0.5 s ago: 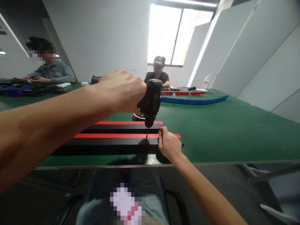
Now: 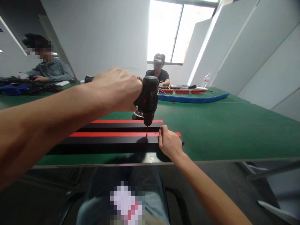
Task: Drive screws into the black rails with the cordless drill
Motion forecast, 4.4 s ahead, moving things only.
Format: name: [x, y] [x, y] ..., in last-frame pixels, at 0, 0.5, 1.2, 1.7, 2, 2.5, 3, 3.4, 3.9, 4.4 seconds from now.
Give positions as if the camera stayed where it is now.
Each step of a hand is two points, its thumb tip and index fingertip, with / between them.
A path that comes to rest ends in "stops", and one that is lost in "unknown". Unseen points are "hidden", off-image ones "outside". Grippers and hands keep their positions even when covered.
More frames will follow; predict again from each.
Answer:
black cordless drill: hidden [131, 102] [105, 116] [104, 117] [102, 116] [102, 117] [109, 121] stops
long black rail with red strip: [80, 141] [83, 141] [109, 142] stops
right hand: [161, 132]/[161, 132] [166, 133]/[165, 133] [183, 115]/[184, 119] [146, 111]/[146, 111] [143, 115]/[144, 115] [145, 110]/[147, 113] [157, 120]/[161, 128] [159, 122]/[159, 126] stops

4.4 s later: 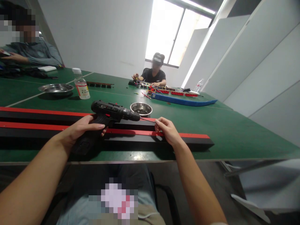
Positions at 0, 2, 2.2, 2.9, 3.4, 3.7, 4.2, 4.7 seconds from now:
black cordless drill: [106, 116] hidden [141, 96] [149, 94] [123, 103] [101, 109] [95, 111] [96, 111]
long black rail with red strip: [105, 137] [105, 137] [105, 137] [105, 137] [107, 137] [112, 137] [115, 136] [115, 136]
right hand: [156, 121]/[157, 127] [156, 120]/[156, 123] [156, 120]/[156, 123] [155, 121]/[154, 125] [158, 131]/[157, 130] [178, 130]/[177, 131] [145, 109]/[147, 111] unknown

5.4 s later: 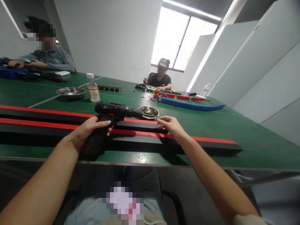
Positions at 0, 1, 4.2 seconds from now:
black cordless drill: [110, 116] [111, 118] [128, 100]
left hand: [113, 123]/[112, 124] [112, 128]/[112, 126] [119, 108]/[123, 99]
right hand: [156, 119]/[157, 121] [161, 124]/[163, 132] [165, 130]/[164, 132]

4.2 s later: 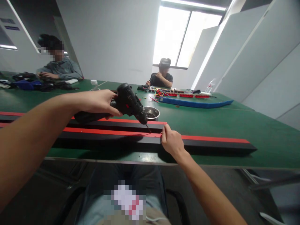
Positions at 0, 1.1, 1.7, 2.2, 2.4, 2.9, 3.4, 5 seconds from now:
black cordless drill: [125, 103] [106, 115] [107, 115] [107, 115] [108, 115] [111, 120] [112, 120] [135, 101]
long black rail with red strip: [129, 139] [136, 141] stops
left hand: [118, 110]/[122, 102] [111, 122]/[110, 125] [111, 122]/[111, 126] [111, 123]/[111, 126] [111, 123]/[111, 126] [112, 129]/[112, 130] [112, 129]/[111, 130] [131, 102]/[125, 103]
right hand: [164, 129]/[163, 131] [147, 117]/[149, 113] [150, 111]/[153, 113] [150, 114]/[151, 114] [151, 112]/[152, 115] [159, 121]/[159, 129] [159, 122]/[158, 130] [151, 133]/[151, 133]

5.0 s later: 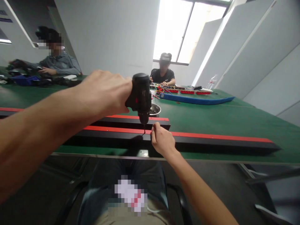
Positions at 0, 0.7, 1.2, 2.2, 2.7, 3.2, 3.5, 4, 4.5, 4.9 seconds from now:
black cordless drill: [137, 96] [143, 94] [135, 99] [114, 112] [113, 111] [113, 112] stops
long black rail with red strip: [137, 136] [137, 136] [146, 137] [152, 138] stops
left hand: [133, 96]/[127, 98] [141, 100]/[132, 95] [130, 106]/[133, 98] [118, 120]/[117, 122] stops
right hand: [153, 129]/[153, 129] [153, 130]/[153, 131] [169, 132]/[168, 133] [152, 105]/[155, 108] unknown

